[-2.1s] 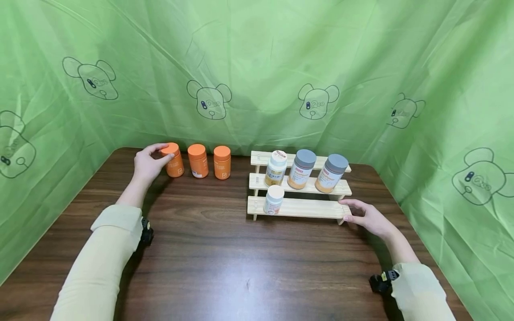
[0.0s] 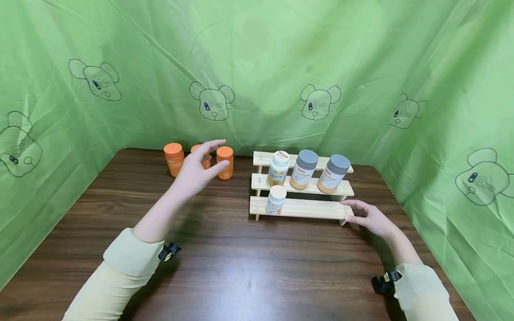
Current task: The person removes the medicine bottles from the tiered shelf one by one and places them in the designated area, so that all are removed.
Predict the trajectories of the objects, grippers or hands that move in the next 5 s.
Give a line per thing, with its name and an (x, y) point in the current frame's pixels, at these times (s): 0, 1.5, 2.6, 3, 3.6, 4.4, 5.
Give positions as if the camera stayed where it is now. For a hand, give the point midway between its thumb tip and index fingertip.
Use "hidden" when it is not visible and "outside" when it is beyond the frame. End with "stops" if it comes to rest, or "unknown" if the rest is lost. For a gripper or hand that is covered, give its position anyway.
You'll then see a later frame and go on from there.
white bottle with gold label: (279, 169) (279, 168) (277, 168) (272, 168) (262, 169) (239, 173) (228, 179)
left hand: (224, 151) (278, 159) (281, 157) (276, 156) (266, 158) (238, 164) (225, 170)

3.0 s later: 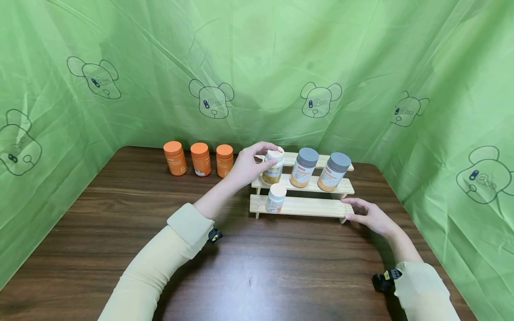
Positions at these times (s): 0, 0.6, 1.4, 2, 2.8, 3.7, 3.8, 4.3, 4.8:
white bottle with gold label: (272, 166) (262, 168) (239, 171) (228, 178) (223, 181) stops
left hand: (277, 154) (266, 157) (238, 162) (225, 168) (221, 172) (221, 169) (221, 168) (232, 161) (246, 152)

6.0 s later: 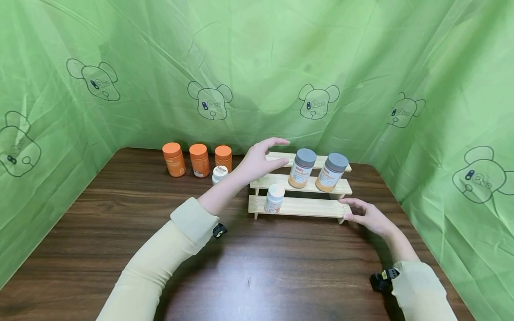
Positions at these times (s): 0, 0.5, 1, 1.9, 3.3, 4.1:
gray-capped bottle with white and orange label: (302, 169) (302, 169) (302, 169) (302, 169) (292, 159) (267, 150)
left hand: (289, 150) (302, 153) (309, 156) (309, 157) (299, 145) (274, 135)

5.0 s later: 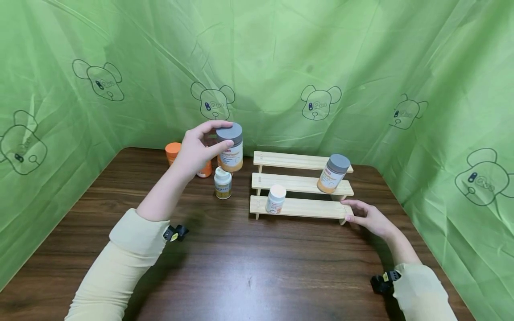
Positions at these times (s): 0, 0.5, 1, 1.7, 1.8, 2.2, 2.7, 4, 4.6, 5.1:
gray-capped bottle with white and orange label: hidden (207, 151) (199, 164) (199, 176) stops

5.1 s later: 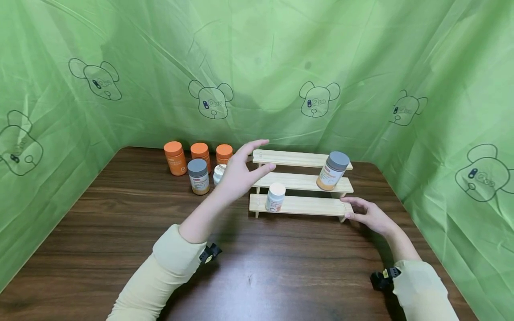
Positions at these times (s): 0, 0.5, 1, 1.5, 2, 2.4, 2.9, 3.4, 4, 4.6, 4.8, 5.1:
gray-capped bottle with white and orange label: (333, 171) (333, 171) (333, 171) (333, 171) (333, 172) (333, 171) (333, 171) (332, 173) (324, 175) stops
left hand: (271, 152) (296, 158) (312, 157) (327, 158) (335, 160) (337, 160) (337, 161) (337, 165) (331, 163) (330, 162) stops

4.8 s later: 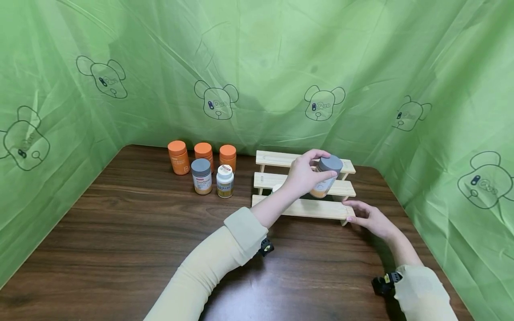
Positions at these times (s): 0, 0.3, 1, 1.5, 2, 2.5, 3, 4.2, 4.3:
gray-capped bottle with white and orange label: (325, 177) (324, 176) (317, 171) (303, 167) (280, 165) (252, 160) (227, 165) (184, 173) (181, 173)
left hand: (334, 164) (333, 162) (326, 156) (310, 152) (283, 149) (252, 146) (225, 151) (178, 161) (175, 161)

